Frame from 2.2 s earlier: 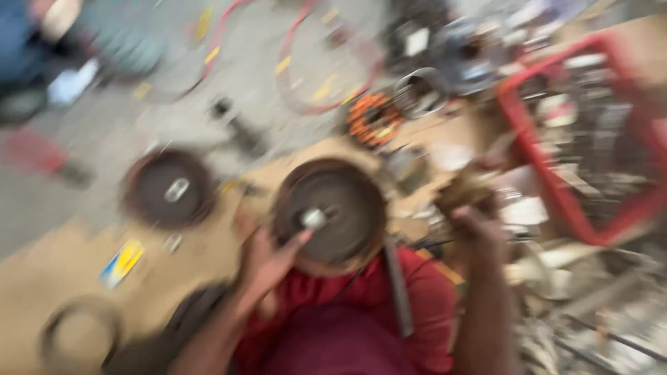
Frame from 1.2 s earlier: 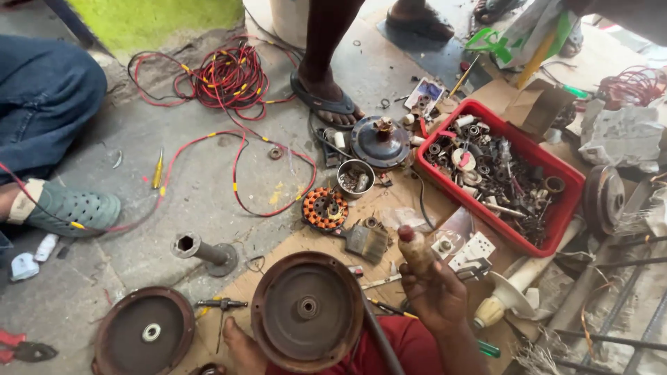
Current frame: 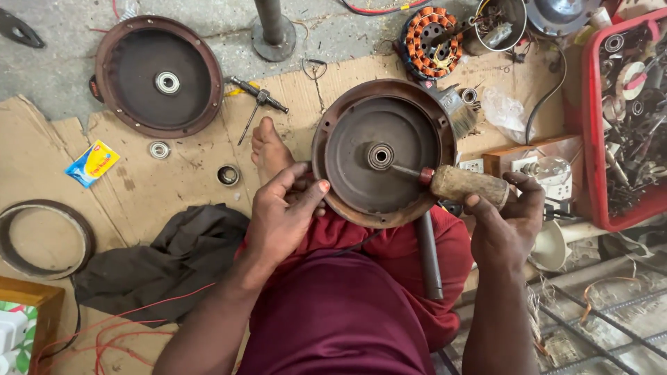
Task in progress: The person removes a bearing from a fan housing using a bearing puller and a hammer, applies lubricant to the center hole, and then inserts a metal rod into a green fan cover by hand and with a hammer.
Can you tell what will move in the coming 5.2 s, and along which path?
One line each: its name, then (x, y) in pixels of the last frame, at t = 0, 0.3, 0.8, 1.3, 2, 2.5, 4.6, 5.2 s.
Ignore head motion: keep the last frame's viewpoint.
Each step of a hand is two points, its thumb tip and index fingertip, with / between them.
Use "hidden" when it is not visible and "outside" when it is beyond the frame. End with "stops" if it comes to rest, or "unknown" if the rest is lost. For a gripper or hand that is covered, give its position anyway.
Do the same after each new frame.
brown round fan housing with bearing: (384, 153) (386, 152) (386, 152) (386, 152) (386, 152) (386, 152) (355, 172) outside
oil bottle with red cap: (467, 185) (467, 184) (467, 184) (467, 183) (475, 182) (466, 167) (501, 41) (501, 41)
hammer with dark handle: (428, 245) (428, 245) (428, 245) (428, 245) (428, 245) (428, 245) hidden (512, 153)
left hand: (324, 184)/(317, 166) (312, 174)/(317, 168) (300, 174)/(306, 167) (300, 175)/(304, 168) (298, 175)/(303, 169) (299, 175)/(304, 169) (316, 207)/(311, 202) (226, 24)/(236, 43)
right hand: (473, 198)/(510, 175) (472, 196)/(511, 174) (472, 196)/(515, 174) (473, 196)/(516, 175) (486, 193)/(521, 171) (476, 177)/(509, 154) (451, 121)/(450, 124) (447, 151)/(454, 123)

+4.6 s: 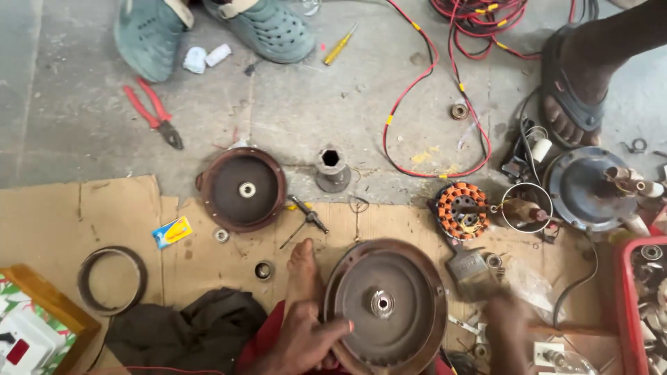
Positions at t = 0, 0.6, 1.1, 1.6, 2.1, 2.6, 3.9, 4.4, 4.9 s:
brown round fan housing with bearing: (385, 306) (349, 152) (358, 180) (356, 170) (356, 168) (357, 171) (335, 166) (343, 172) (337, 173)
hammer with dark handle: hidden (526, 330) (366, 268) (368, 272) (383, 270) (369, 262) (357, 268) (347, 289) outside
left hand: (344, 327)/(341, 322) (321, 182)/(323, 193) (324, 187)/(312, 184) (330, 177)/(312, 174) (334, 175)/(309, 172) (331, 177)/(307, 165) (309, 169)/(284, 155) (317, 176)/(292, 159) (312, 173)/(293, 160)
right hand: (485, 282)/(484, 285) (468, 312)/(478, 287) (364, 257)/(386, 213) (356, 245)/(361, 212) (364, 238)/(383, 199) (362, 244)/(382, 199) (351, 240)/(366, 201) (348, 252)/(362, 213) (449, 371)/(467, 336)

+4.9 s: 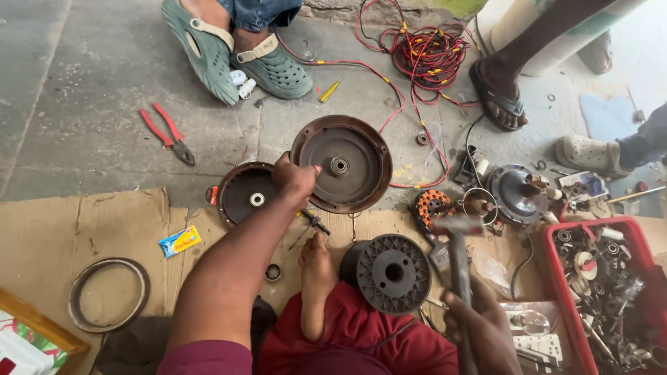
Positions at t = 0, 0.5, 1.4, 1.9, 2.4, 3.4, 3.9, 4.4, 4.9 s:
brown round fan housing with bearing: (341, 165) (359, 184) (395, 248) (390, 254) stops
hammer with dark handle: (462, 292) (464, 347) (419, 336) stops
short metal puller sleeve: (273, 272) (273, 272) hidden hidden (368, 234) (385, 231) stops
steel bearing puller with thin handle: (315, 221) (315, 221) (315, 221) (315, 221) (315, 221) (300, 222) (312, 202) (401, 244) (421, 261)
left hand: (319, 168)/(301, 161) (332, 173)/(324, 165) (354, 232)/(329, 244) (265, 272)/(261, 265) (375, 239)/(370, 222) (299, 217)/(284, 225) (311, 204)/(305, 200) (390, 251)/(394, 231) (389, 252)/(395, 239)
right hand: (449, 299)/(455, 277) (457, 332)/(445, 328) (435, 289)/(433, 287) (438, 297)/(443, 293) (450, 312)/(449, 308) (457, 337)/(462, 331) (501, 317)/(499, 314) (376, 272)/(392, 240) (469, 261)/(428, 229)

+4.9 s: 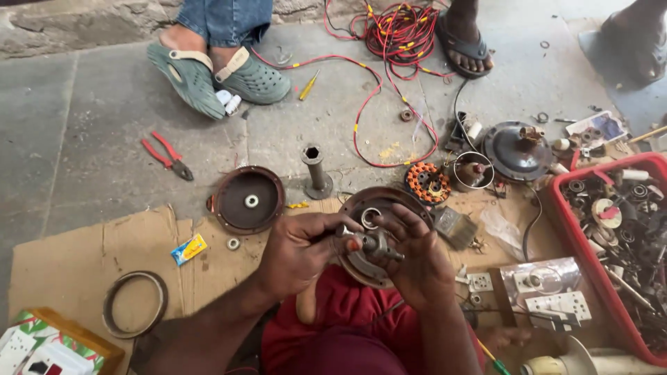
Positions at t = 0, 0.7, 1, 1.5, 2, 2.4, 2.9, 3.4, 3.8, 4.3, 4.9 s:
short metal puller sleeve: (371, 218) (372, 228) (385, 218) (392, 248) (385, 236) (385, 233) hidden hidden hidden hidden hidden
steel bearing puller with thin handle: (368, 242) (317, 247) (315, 244) (368, 233) (382, 224) (385, 217) (389, 217) (394, 217) (390, 215) (384, 224) (392, 225)
left hand: (353, 238)/(357, 226) (299, 250)/(300, 234) (299, 247)/(300, 233) (367, 226)/(370, 219) (390, 215)/(386, 208) (396, 210)/(391, 206) (397, 219)/(394, 212) (400, 222)/(394, 212) (394, 221)/(391, 217) (387, 228)/(388, 217) (390, 224)/(394, 219)
right hand: (435, 235)/(399, 211) (363, 237)/(377, 215) (382, 222)/(384, 207) (394, 262)/(397, 236) (385, 247)/(397, 236) (384, 242)/(397, 228) (389, 243)/(402, 226) (383, 247)/(392, 223) (388, 233)/(392, 217) (385, 241)/(386, 218) (396, 223)/(394, 218)

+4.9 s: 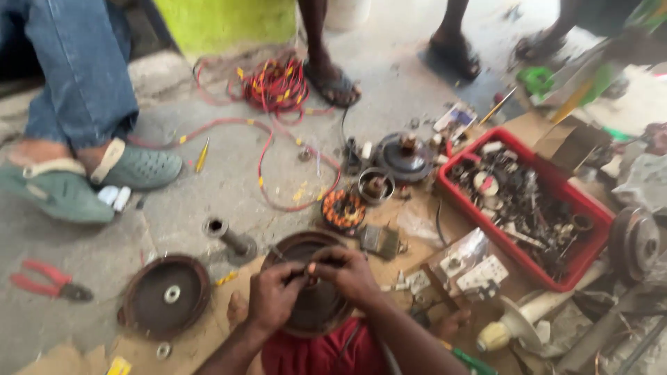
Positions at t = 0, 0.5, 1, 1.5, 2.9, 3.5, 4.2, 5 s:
steel bearing puller with thin handle: (310, 274) (290, 280) (313, 285) (306, 273) (315, 279) stops
metal rod with silver head: hidden hidden (388, 297) (406, 249) (319, 269) (317, 269) (315, 277) (313, 282)
left hand: (307, 274)/(310, 267) (299, 283)/(297, 273) (314, 289)/(314, 277) (309, 279)/(309, 269) (319, 286)/(319, 273) (321, 285)/(318, 268) (321, 288)/(318, 272) (319, 287)/(318, 275)
right hand: (314, 269)/(311, 264) (363, 240)/(361, 237) (399, 291)/(406, 301) (419, 244)/(424, 230) (328, 251)/(315, 228) (313, 274)/(313, 262) (319, 284)/(311, 267) (315, 288)/(306, 273)

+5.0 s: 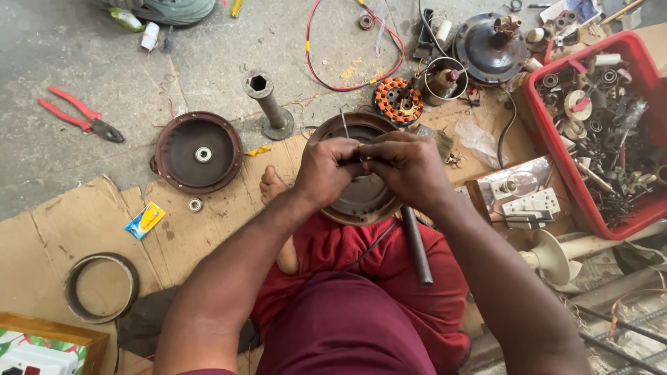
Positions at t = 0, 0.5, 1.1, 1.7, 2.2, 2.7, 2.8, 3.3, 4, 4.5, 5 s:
left hand: (368, 166)/(370, 153) (367, 163)/(371, 150) (356, 171)/(365, 156) (357, 166)/(362, 152) (357, 173)/(363, 154) (361, 164)/(367, 150) (360, 171)/(369, 157) (359, 175)/(367, 157) (362, 168)/(368, 152) stops
right hand: (367, 164)/(361, 145) (371, 154)/(371, 145) (375, 124)/(359, 126) (426, 178)/(397, 191) (368, 159)/(353, 133) (416, 203)/(409, 195) (406, 183)/(397, 174) (371, 175)/(360, 146) (363, 176)/(368, 144) (377, 191)/(377, 178) (360, 168)/(366, 144)

